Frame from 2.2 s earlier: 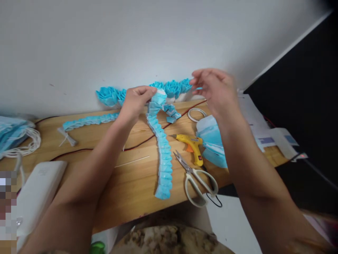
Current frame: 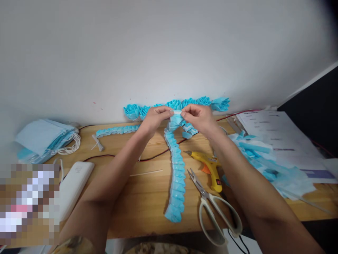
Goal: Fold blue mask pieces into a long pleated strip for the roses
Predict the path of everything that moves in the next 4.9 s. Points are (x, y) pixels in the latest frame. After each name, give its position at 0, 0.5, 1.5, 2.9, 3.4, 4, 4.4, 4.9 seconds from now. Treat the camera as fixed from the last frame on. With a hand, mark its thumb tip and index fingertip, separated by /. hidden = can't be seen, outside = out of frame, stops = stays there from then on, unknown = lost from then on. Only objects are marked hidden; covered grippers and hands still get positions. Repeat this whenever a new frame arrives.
long pleated blue strip: (177, 162) (178, 162) (177, 160) (178, 162) (178, 163) (178, 163) (178, 159) (173, 153)
left hand: (175, 112)/(173, 114) (176, 113)/(174, 116) (174, 106)/(173, 107) (173, 112)/(174, 114) (172, 112)/(174, 115) (170, 113)/(173, 116) (160, 107)/(161, 108) (107, 119)/(108, 121)
right hand: (181, 114)/(182, 117) (176, 114)/(180, 116) (179, 112)/(183, 114) (179, 114)/(177, 115) (179, 114)/(177, 115) (178, 114)/(178, 116) (183, 110)/(183, 111) (182, 111)/(184, 110)

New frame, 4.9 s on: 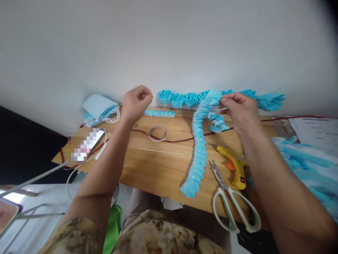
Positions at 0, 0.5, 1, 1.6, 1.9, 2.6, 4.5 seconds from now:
long pleated blue strip: (199, 141) (200, 140) (200, 140) (199, 144) (198, 154) (200, 144) (192, 132)
thin roll of tape: (157, 133) (157, 133) (157, 133) (188, 130) (237, 132) (235, 138) (235, 138)
red and black cable: (172, 141) (172, 141) (172, 141) (172, 141) (172, 141) (158, 138) (135, 117)
left hand: (150, 96)/(150, 98) (139, 122)/(138, 125) (138, 125)/(143, 123) (183, 137)/(183, 139) (230, 134)/(227, 138) (154, 138)/(159, 138) (75, 140)/(73, 143)
right hand: (220, 100)/(223, 99) (217, 102)/(218, 101) (218, 101)/(219, 101) (223, 102)/(222, 103) (222, 105)/(219, 107) (218, 107)/(217, 108) (169, 127)/(169, 129)

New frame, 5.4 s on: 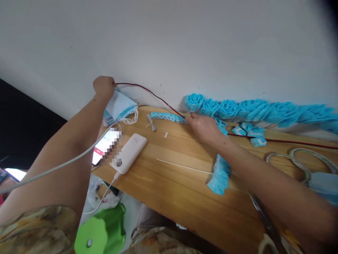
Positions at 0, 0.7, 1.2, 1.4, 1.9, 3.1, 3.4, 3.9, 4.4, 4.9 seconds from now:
long pleated blue strip: (222, 159) (222, 159) (222, 159) (222, 159) (222, 159) (235, 170) (227, 180) stops
red and black cable: (153, 94) (176, 111) (176, 111) (176, 111) (170, 109) (168, 107) (169, 104) stops
bunch of folded blue mask pieces: (251, 133) (251, 133) (251, 133) (251, 133) (251, 133) (251, 133) (251, 133) (250, 132) (257, 140) (238, 157)
right hand: (195, 122)/(188, 121) (213, 159)/(208, 158) (279, 185)/(264, 178) (261, 183)/(251, 179) (234, 143)/(234, 136) (229, 158)/(222, 146) (237, 147)/(226, 139) (267, 133)/(256, 130) (247, 130)/(245, 126) (257, 140)/(253, 146)

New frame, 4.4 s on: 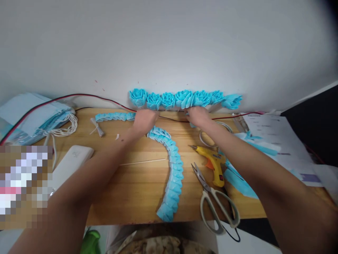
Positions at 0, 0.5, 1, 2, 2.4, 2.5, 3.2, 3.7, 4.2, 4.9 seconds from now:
thin wooden skewer: (143, 162) (143, 162) (143, 162) (143, 162) (143, 162) (143, 162) (143, 162) (143, 162) (142, 153) (135, 158)
bunch of folded blue mask pieces: (192, 123) (181, 142) stops
single folded blue mask piece: hidden (191, 123) (193, 142) stops
left hand: (155, 115)/(154, 118) (156, 111)/(156, 113) (159, 111)/(161, 111) (140, 120)/(142, 116) (121, 121)/(125, 115) (109, 119)/(110, 114) (93, 115)/(91, 107) (135, 156)/(136, 150) (140, 153)/(140, 154) (145, 150)/(145, 152)
right hand: (186, 116)/(185, 113) (191, 123)/(191, 128) (175, 117)/(175, 114) (177, 114)/(175, 114) unknown

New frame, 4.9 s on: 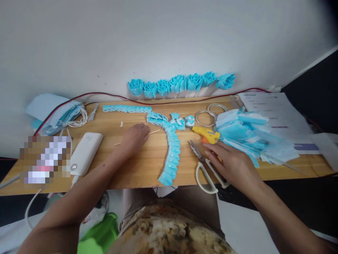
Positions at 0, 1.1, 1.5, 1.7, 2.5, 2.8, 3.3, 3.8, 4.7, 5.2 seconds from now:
long pleated blue strip: (173, 142) (167, 127) (166, 130) (169, 131) (168, 133) (166, 132) (167, 134) (172, 128) (170, 131) (168, 132)
thin wooden skewer: (137, 138) (121, 139) stops
left hand: (147, 133)/(147, 135) (148, 104)/(152, 102) (152, 108)/(157, 106) (154, 111)/(159, 106) (152, 108)/(156, 109) (152, 108)/(155, 110) (148, 107)/(152, 110) (133, 104)/(134, 105) (137, 111)/(134, 110) (140, 110)/(135, 118)
right hand: (210, 152)/(203, 147) (170, 106)/(164, 101) (161, 114)/(157, 104) (163, 113)/(158, 104) (160, 114)/(155, 105) (158, 110)/(157, 105) (159, 118)/(156, 107) (167, 121)/(164, 114) (162, 116)/(159, 107) (145, 112)/(144, 113)

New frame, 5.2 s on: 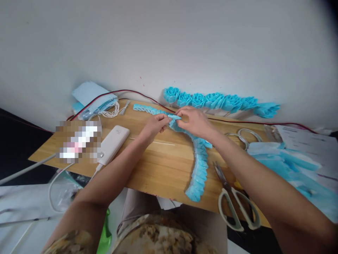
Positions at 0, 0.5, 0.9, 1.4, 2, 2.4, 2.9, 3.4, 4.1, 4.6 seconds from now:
long pleated blue strip: (200, 147) (197, 148) (196, 147) (195, 147) (195, 148) (195, 149) (194, 152) (194, 152) (189, 146) (188, 145)
left hand: (173, 118)/(166, 124) (172, 117)/(171, 118) (170, 118)/(166, 121) (168, 113)/(166, 118) (170, 115)/(170, 120) (170, 116)/(167, 123) (171, 116)/(166, 124) (172, 115)/(170, 121) (157, 109)/(160, 113) (156, 107)/(159, 112)
right hand: (178, 121)/(176, 121) (180, 117)/(181, 120) (178, 117)/(175, 116) (174, 114)/(179, 119) (183, 111)/(179, 111) (177, 118)/(174, 117) (180, 116)/(179, 121) (180, 112)/(180, 119) (195, 134)/(190, 134) (184, 129)/(177, 127)

